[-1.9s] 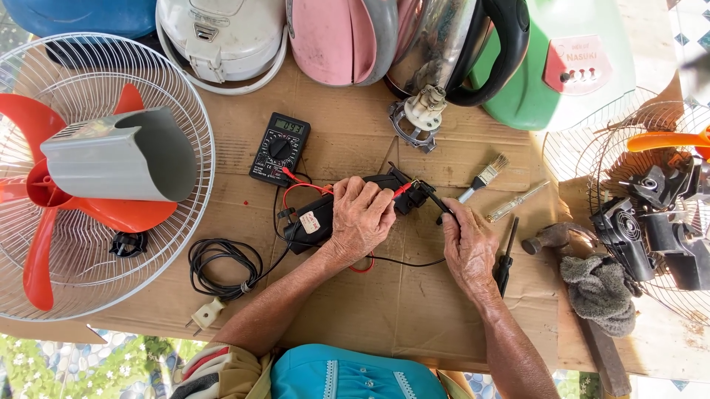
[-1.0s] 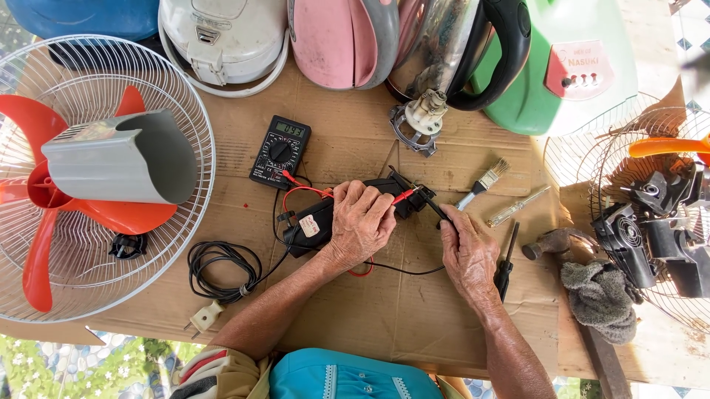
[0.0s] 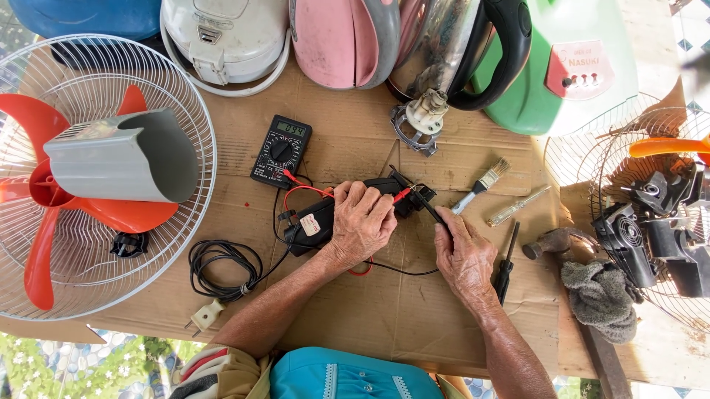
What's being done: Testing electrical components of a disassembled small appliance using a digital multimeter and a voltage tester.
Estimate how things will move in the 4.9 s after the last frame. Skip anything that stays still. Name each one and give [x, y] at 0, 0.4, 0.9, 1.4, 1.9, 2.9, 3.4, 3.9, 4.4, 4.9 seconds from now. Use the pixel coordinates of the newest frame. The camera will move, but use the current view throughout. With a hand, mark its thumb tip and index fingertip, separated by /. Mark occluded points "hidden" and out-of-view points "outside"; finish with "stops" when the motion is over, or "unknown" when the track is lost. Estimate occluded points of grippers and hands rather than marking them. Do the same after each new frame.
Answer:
black multimeter probe: [434, 214] [441, 212] [441, 215] [434, 216] [439, 215] [442, 214] [447, 216] [446, 212] stops
right hand: [440, 225]/[436, 209] [448, 221]/[443, 207] [448, 223]/[442, 209] [443, 227]/[437, 214] [448, 224]/[440, 210] [447, 221]/[443, 207] [449, 222]/[444, 210] [448, 217]/[446, 204] [451, 218]/[446, 206] [458, 218]/[453, 206]

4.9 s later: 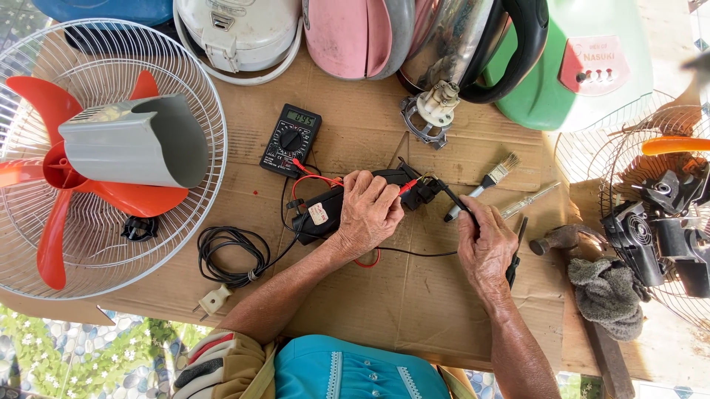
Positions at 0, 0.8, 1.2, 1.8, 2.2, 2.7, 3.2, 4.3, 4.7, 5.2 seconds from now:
black multimeter probe: [459, 204] [445, 206] [458, 203] [454, 202] [450, 205] [456, 204] [451, 208] [447, 204] [442, 203] [452, 206]
right hand: [466, 212]/[461, 200] [452, 215]/[448, 201] [464, 213]/[460, 199] [461, 213]/[457, 199] [457, 215]/[451, 202] [461, 213]/[456, 200] [454, 214]/[451, 202] [455, 213]/[450, 200] [452, 214]/[447, 201] [460, 215]/[455, 203]

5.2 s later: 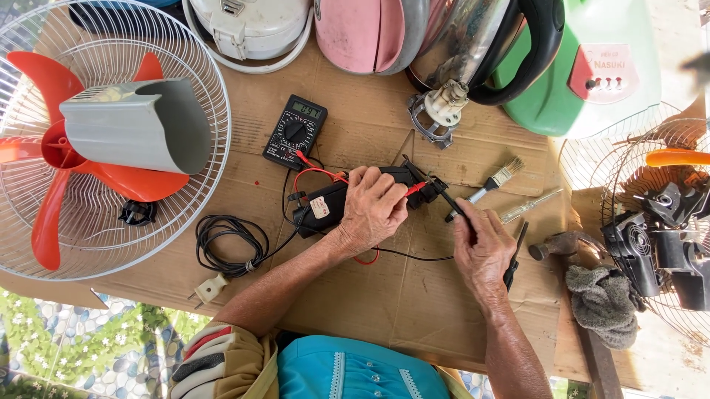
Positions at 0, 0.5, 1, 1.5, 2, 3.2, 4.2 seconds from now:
red multimeter probe: [413, 191] [276, 171] [246, 198] [321, 182] [410, 182] hidden hidden
black multimeter probe: [455, 207] [448, 206] [459, 181] [491, 144] [462, 180] [446, 178] [449, 164]
left hand: [402, 198]/[402, 192] [271, 179]/[273, 173] [244, 201]/[241, 195] [316, 184]/[317, 181] [388, 185]/[395, 184] [409, 180]/[409, 180] [411, 178]/[413, 179]
right hand: [462, 216]/[458, 204] [460, 222]/[455, 216] [462, 198]/[461, 184] [497, 154]/[498, 138] [475, 184]/[469, 182] [454, 185]/[453, 183] [460, 169]/[458, 166]

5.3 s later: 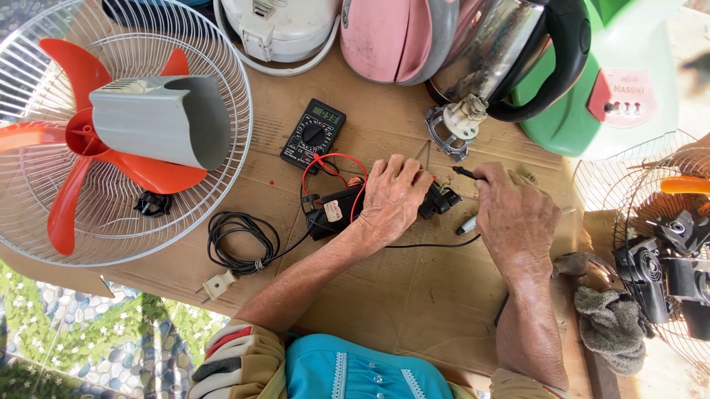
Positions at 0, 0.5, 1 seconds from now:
black multimeter probe: [473, 176] [468, 191] [474, 194]
right hand: [482, 185]/[479, 178] [474, 199]/[475, 195] [484, 199]/[481, 196]

